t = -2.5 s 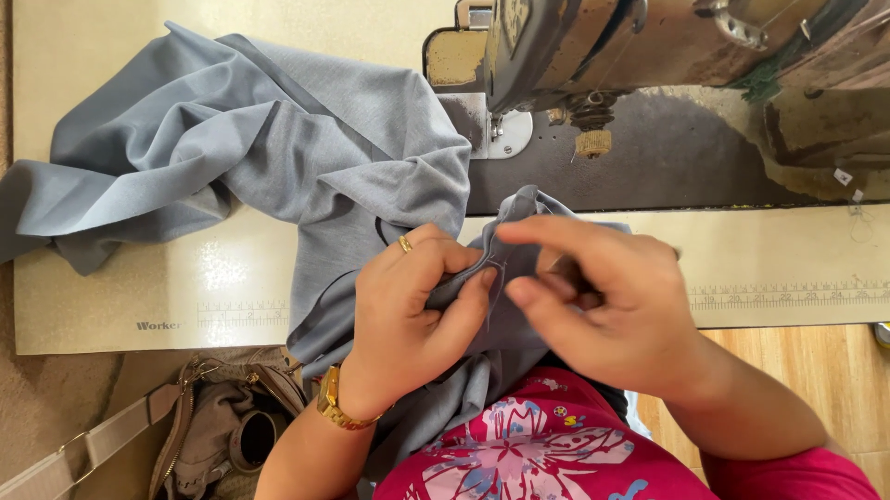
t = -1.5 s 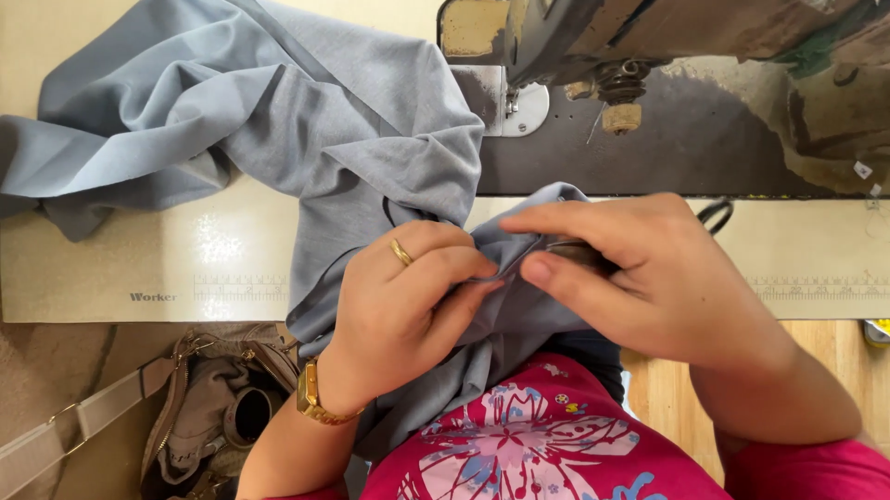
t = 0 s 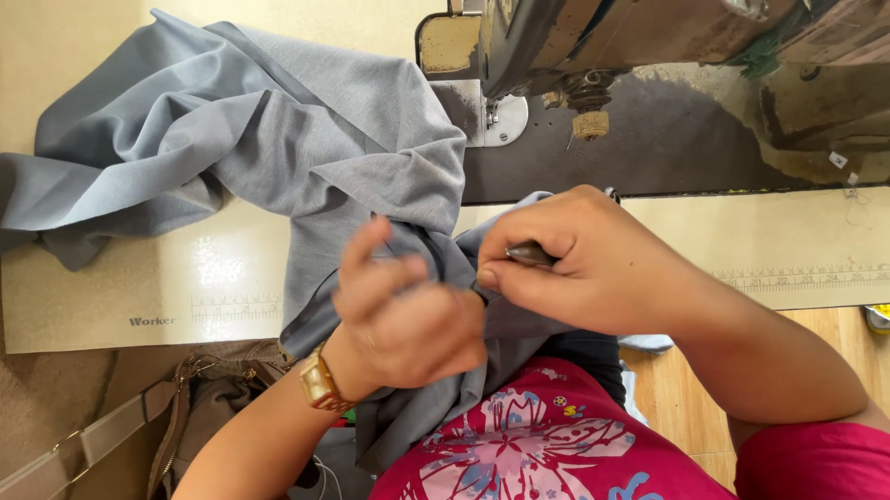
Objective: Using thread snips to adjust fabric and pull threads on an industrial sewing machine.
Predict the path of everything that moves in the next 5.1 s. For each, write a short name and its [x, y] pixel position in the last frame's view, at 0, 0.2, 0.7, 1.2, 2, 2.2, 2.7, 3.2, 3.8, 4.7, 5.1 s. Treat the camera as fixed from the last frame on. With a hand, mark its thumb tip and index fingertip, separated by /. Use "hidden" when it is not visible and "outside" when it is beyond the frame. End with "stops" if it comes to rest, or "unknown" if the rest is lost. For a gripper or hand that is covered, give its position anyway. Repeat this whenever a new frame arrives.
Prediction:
black-handled scissors: [535, 253] [564, 254] [608, 236] [599, 278] [588, 271] [548, 278] [552, 274] [582, 287] [585, 290] [605, 290] [571, 263]
left hand: [479, 343]/[475, 304] [433, 291]/[425, 291] [476, 256]/[470, 250] [469, 263]/[465, 260] [472, 262]/[464, 260] [477, 269]/[466, 271] [494, 287]/[479, 293] [475, 280]/[468, 285] [472, 284]/[473, 281] [488, 281]/[484, 278] [484, 288]/[471, 294]
right hand: [487, 271]/[498, 290] [504, 279]/[512, 285] [614, 245]/[540, 163] [528, 280]/[489, 242] [517, 279]/[492, 240] [519, 285]/[497, 248] [537, 291]/[496, 247] [522, 301]/[488, 252] [524, 302]/[490, 254] [528, 295]/[497, 256] [574, 286]/[547, 239]

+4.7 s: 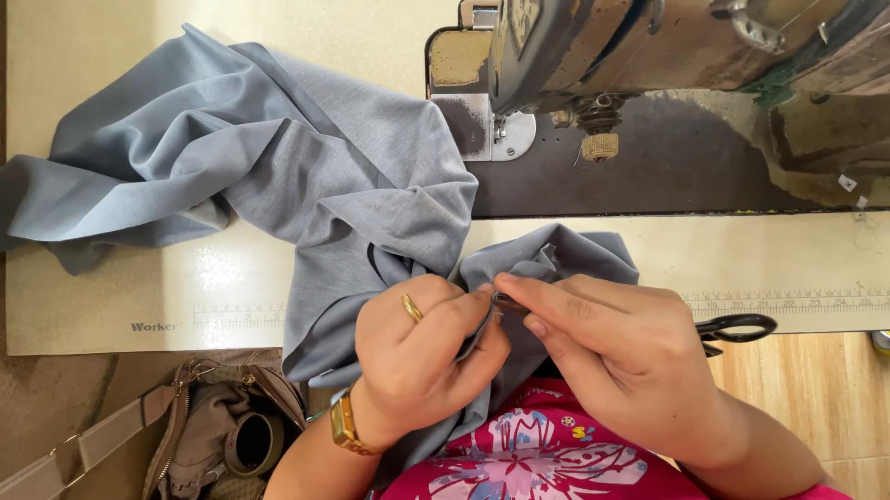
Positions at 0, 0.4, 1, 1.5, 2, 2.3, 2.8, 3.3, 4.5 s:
black-handled scissors: [612, 317] [578, 287] [608, 276] [632, 288] [652, 248] [633, 293] [609, 310] [612, 306] [615, 260]
left hand: [493, 303]/[490, 300] [489, 309]/[476, 315] [489, 309]/[476, 315] [461, 281]/[456, 281] [471, 295]/[463, 299] [479, 289]/[467, 290] [472, 290]/[469, 287] [474, 289]/[479, 282] [501, 315]/[479, 329]
right hand: [533, 318]/[504, 278] [581, 311]/[553, 262] [525, 287]/[523, 307] [570, 284]/[560, 294] [586, 211]/[581, 225] [569, 316]/[530, 245] [554, 305]/[504, 271] [540, 307]/[502, 266] [508, 312]/[521, 298]

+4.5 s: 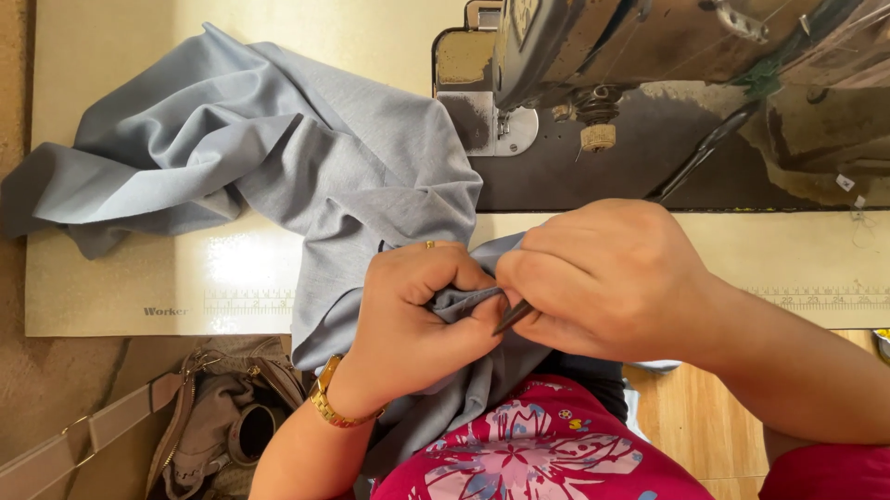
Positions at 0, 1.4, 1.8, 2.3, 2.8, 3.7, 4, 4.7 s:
grey-blue fabric: [342, 208] [342, 200] [345, 199] [343, 204] [346, 196] [352, 193] [348, 196] [351, 205]
black-handled scissors: [612, 239] [590, 294] [589, 294] [572, 292] [571, 281] [578, 288] [567, 282] [640, 269]
left hand: [502, 296]/[480, 310] [486, 253]/[484, 261] [481, 258]/[476, 265] [477, 256]/[474, 256] [488, 260]/[487, 252] [487, 262]/[484, 262] [497, 269]/[489, 274] [508, 280]/[499, 281]
right hand: [508, 288]/[522, 278] [526, 296]/[499, 249] [522, 289]/[495, 237] [512, 286]/[489, 237] [530, 277]/[519, 231] [523, 280]/[505, 234] [526, 282]/[504, 236] [567, 278]/[544, 288]

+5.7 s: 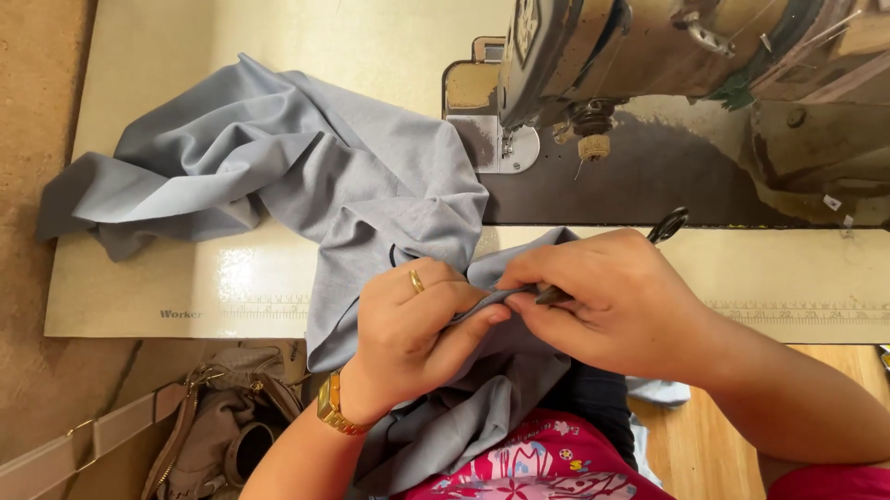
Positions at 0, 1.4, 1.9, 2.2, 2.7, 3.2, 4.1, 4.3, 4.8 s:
grey-blue fabric: [356, 219] [379, 210] [376, 217] [373, 214] [373, 215] [369, 217] [391, 216] stops
black-handled scissors: [591, 271] [592, 296] [569, 297] [555, 291] [553, 295] [595, 295] [632, 313] [632, 309] [603, 303]
left hand: [501, 307]/[482, 308] [495, 292]/[495, 292] [469, 291]/[472, 291] [455, 289]/[458, 289] [453, 285]/[459, 290] [457, 283]/[465, 277] [496, 289]/[486, 258] [496, 289]/[488, 258] [494, 279]/[488, 270]
right hand: [516, 297]/[514, 300] [524, 290]/[526, 293] [485, 310]/[505, 301] [487, 300]/[499, 299] [509, 313]/[522, 322] [544, 298]/[507, 246] [553, 301]/[521, 271] [549, 297]/[517, 270] [542, 299]/[515, 270]

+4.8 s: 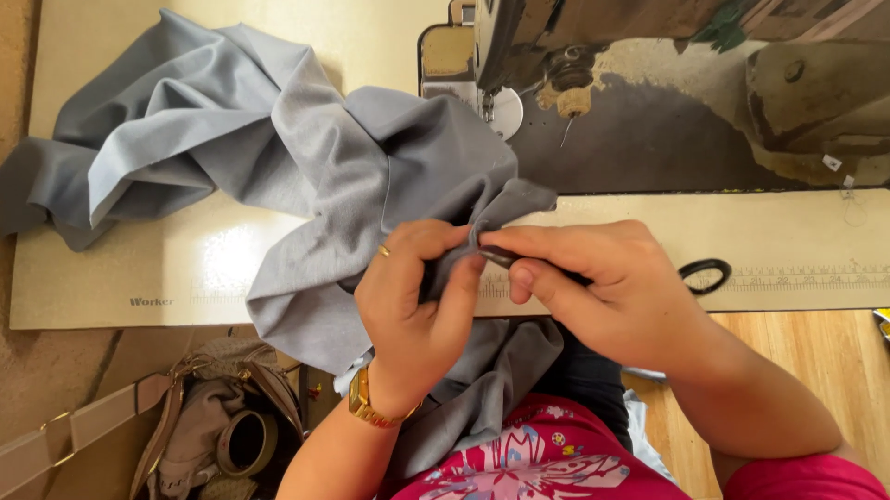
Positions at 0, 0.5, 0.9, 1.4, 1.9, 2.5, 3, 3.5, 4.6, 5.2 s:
grey-blue fabric: [350, 183] [351, 194] [349, 196] [349, 195] [334, 201] [337, 200] [328, 202] [334, 203] [315, 176] [300, 151]
black-handled scissors: [584, 271] [581, 267] [582, 262] [580, 260] [627, 252] [571, 271] [571, 253] [556, 274] [555, 226] [629, 182]
left hand: [467, 251]/[460, 241] [479, 261]/[469, 263] [489, 281]/[485, 263] [481, 274]/[429, 285] [466, 311]/[488, 239] [458, 268]/[453, 280] [458, 298]/[443, 288] [498, 340]/[410, 285] [409, 169]/[408, 166] [399, 138]/[390, 136]
right hand: [519, 270]/[489, 240] [506, 256]/[493, 254] [518, 292]/[511, 293] [496, 277]/[492, 261] [556, 256]/[526, 273] [471, 285]/[498, 257] [485, 282]/[483, 261] [496, 267]/[492, 276] [490, 203]/[480, 196] [484, 179]/[467, 160]

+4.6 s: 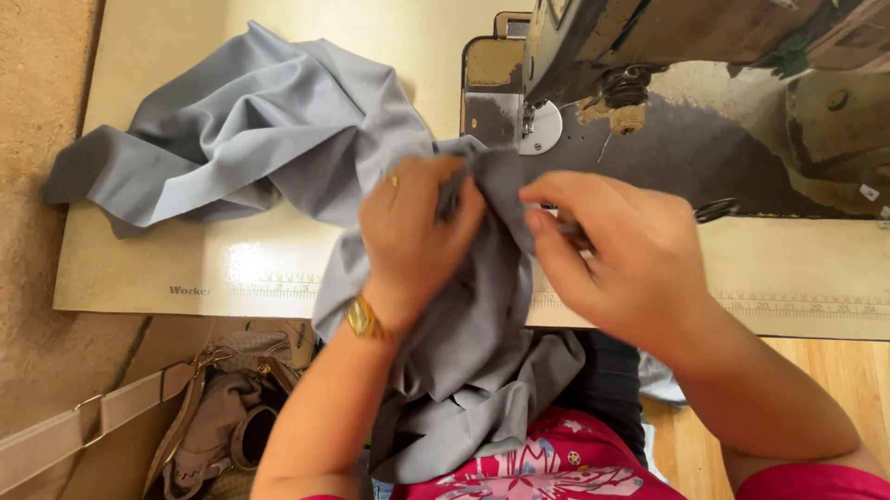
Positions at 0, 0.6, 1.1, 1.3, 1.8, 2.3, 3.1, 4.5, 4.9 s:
grey-blue fabric: [369, 174] [352, 149] [359, 143] [350, 150] [342, 154] [357, 151] [380, 148] [373, 153] [372, 154]
black-handled scissors: [612, 233] [669, 197] stops
left hand: [459, 172]/[459, 168] [446, 141]/[438, 140] [453, 156]/[448, 164] [448, 153]/[447, 162] [450, 160]/[458, 159] [461, 181]/[463, 169] [457, 189]/[464, 185] [474, 205]/[460, 211] [468, 195]/[454, 204]
right hand: [542, 208]/[533, 201] [530, 185]/[516, 167] [482, 138]/[474, 157] [472, 164]/[468, 185] [486, 147]/[481, 135] [491, 152]/[485, 155] [495, 196]/[496, 210] [510, 177]/[513, 152] [634, 338]/[641, 354]

